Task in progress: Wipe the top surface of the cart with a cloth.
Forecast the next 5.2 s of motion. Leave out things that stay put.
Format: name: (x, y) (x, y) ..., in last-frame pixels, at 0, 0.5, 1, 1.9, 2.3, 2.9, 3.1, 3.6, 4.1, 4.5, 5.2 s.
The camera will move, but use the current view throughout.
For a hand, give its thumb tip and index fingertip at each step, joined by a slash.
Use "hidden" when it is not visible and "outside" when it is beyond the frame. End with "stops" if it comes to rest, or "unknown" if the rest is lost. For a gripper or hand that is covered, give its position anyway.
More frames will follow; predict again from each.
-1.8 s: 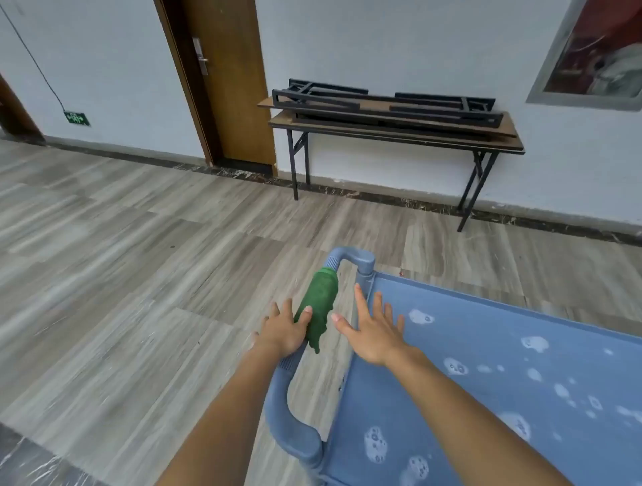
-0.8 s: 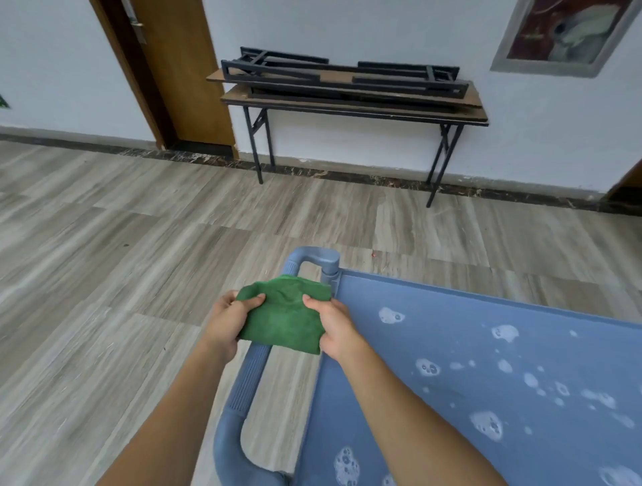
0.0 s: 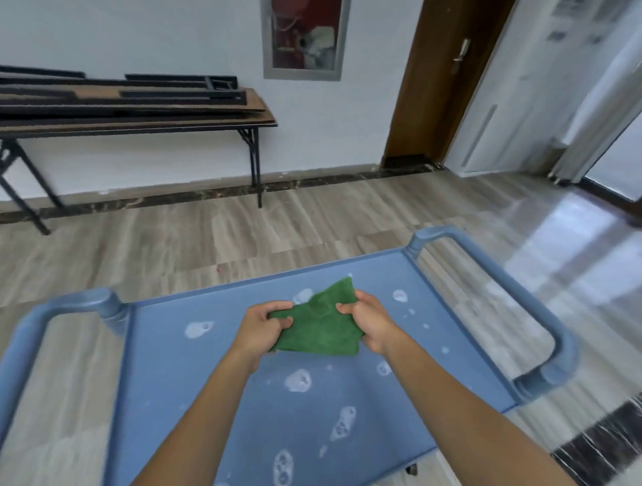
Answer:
green cloth: (320, 324) (397, 276) (386, 286) (404, 305) (445, 365) (450, 370) (432, 340) (381, 279) (377, 274) (392, 297) (427, 371)
left hand: (289, 321)/(294, 307) (377, 279)/(369, 264) (353, 272)/(345, 257) (353, 273)/(348, 256) (353, 276)/(349, 258) (343, 270)/(343, 259) (342, 271)/(342, 256) (341, 271)/(342, 253) (331, 271)/(327, 251) (328, 273)/(327, 251) (325, 264)/(316, 254)
right hand: (338, 310)/(331, 299) (413, 259)/(403, 252) (371, 277)/(371, 257) (383, 305)/(386, 283) (423, 373)/(423, 341) (424, 377)/(423, 344) (407, 345)/(409, 316) (360, 277)/(362, 259) (356, 271)/(358, 254) (374, 301)/(373, 281) (407, 387)/(404, 357)

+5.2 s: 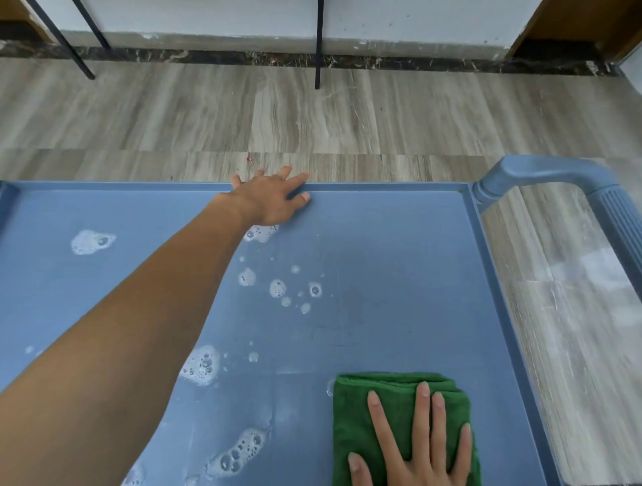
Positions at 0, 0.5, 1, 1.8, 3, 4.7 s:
green cloth: (404, 436) (369, 326) (348, 236) (358, 359) (324, 262) (310, 410)
left hand: (308, 195)/(305, 173) (306, 194)/(306, 176) (294, 195)/(296, 172) (280, 201)/(284, 171) (265, 181)/(273, 170) (236, 186)/(237, 165)
right hand: (356, 447)/(379, 391) (328, 317)/(350, 274) (310, 226)/(330, 193) (318, 365)/(337, 319) (286, 252)/(305, 214) (259, 426)/(282, 366)

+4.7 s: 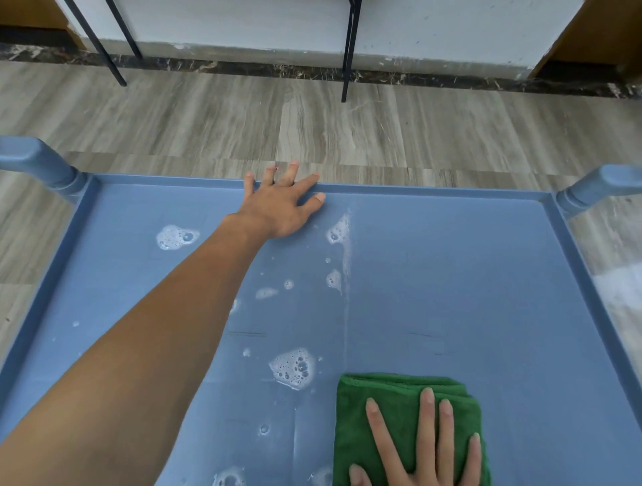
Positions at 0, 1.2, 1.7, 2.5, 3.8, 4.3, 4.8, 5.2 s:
green cloth: (410, 438) (367, 248) (364, 412) (349, 364) (308, 271) (287, 458) (285, 457) (267, 296)
left hand: (319, 195)/(314, 173) (294, 211)/(295, 178) (294, 213)/(291, 184) (296, 205)/(288, 184) (284, 179)/(291, 172) (284, 187)/(289, 170) (224, 180)/(224, 173) (216, 172)/(225, 165)
right hand: (353, 453)/(372, 387) (328, 245)/(346, 212) (316, 423)/(334, 367) (302, 355)/(329, 309) (265, 275)/(279, 235) (238, 471)/(257, 407) (229, 461)/(251, 399) (221, 292)/(242, 253)

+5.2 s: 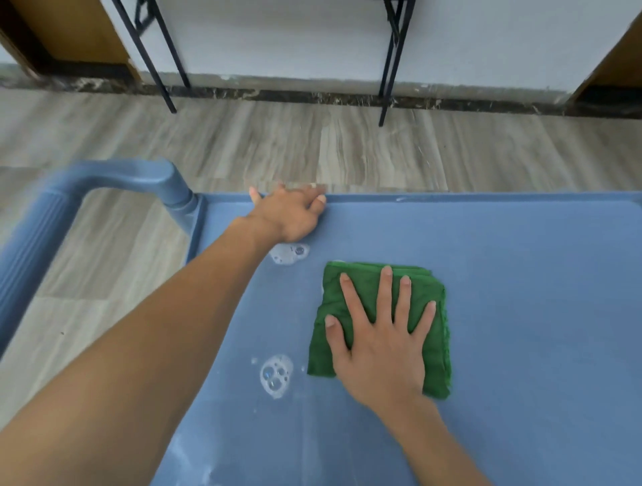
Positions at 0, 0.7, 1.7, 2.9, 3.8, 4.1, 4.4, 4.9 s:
green cloth: (382, 327) (359, 242) outside (319, 239) (288, 420) outside outside (285, 444)
left hand: (320, 197)/(321, 189) (282, 219)/(283, 186) (281, 217)/(279, 193) (252, 213)/(273, 182) (249, 209)/(268, 186) (252, 221)/(262, 195) (171, 351)/(191, 301) (142, 443)/(155, 367)
right hand: (334, 320)/(350, 279) (318, 241)/(329, 210) outside/(369, 464) (278, 240)/(282, 209) (239, 447)/(246, 387) outside/(263, 482) outside/(247, 476) (228, 453)/(241, 390)

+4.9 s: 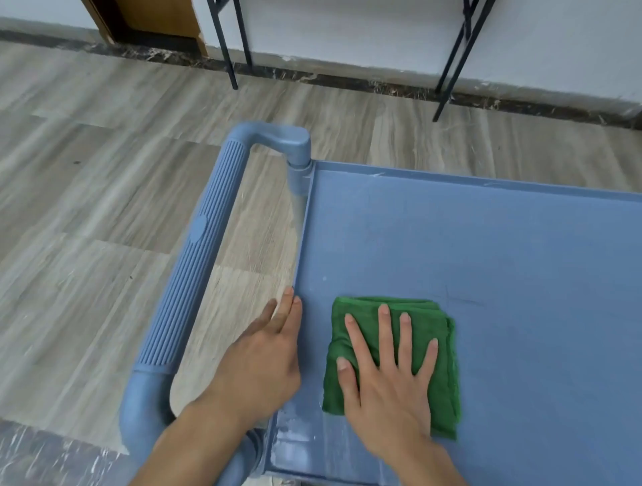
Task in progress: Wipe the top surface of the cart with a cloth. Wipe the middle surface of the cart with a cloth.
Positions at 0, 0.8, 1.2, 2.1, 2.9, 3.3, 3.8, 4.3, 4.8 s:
green cloth: (392, 363) (373, 213) (349, 313) (485, 477) outside outside outside outside outside
left hand: (291, 341)/(298, 288) (336, 326)/(312, 281) (331, 317)/(308, 268) (354, 474)/(307, 402) (307, 411)/(292, 363) (359, 439)/(328, 381) outside outside outside
right hand: (345, 363)/(353, 320) (335, 213)/(342, 186) (298, 331)/(310, 280) outside/(434, 482) outside unknown

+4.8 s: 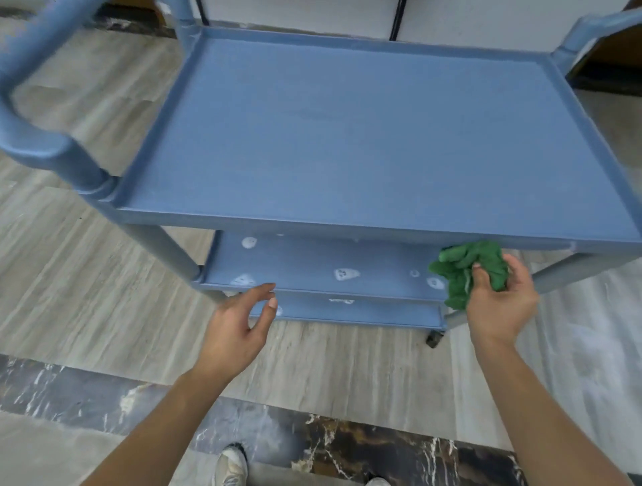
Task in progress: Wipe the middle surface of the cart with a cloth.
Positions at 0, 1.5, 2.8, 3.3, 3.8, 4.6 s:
green cloth: (469, 270) (555, 263) (464, 274) (464, 262) (456, 198) (453, 183)
left hand: (275, 302)/(276, 287) (418, 281)/(403, 264) (418, 279)/(408, 253) (423, 273)/(406, 247) (428, 272)/(410, 243) (429, 271)/(413, 243)
right hand: (477, 269)/(494, 253) (552, 255)/(577, 245) (448, 275)/(451, 253) (446, 255)/(451, 237) (439, 192)/(443, 178) (436, 182)/(438, 168)

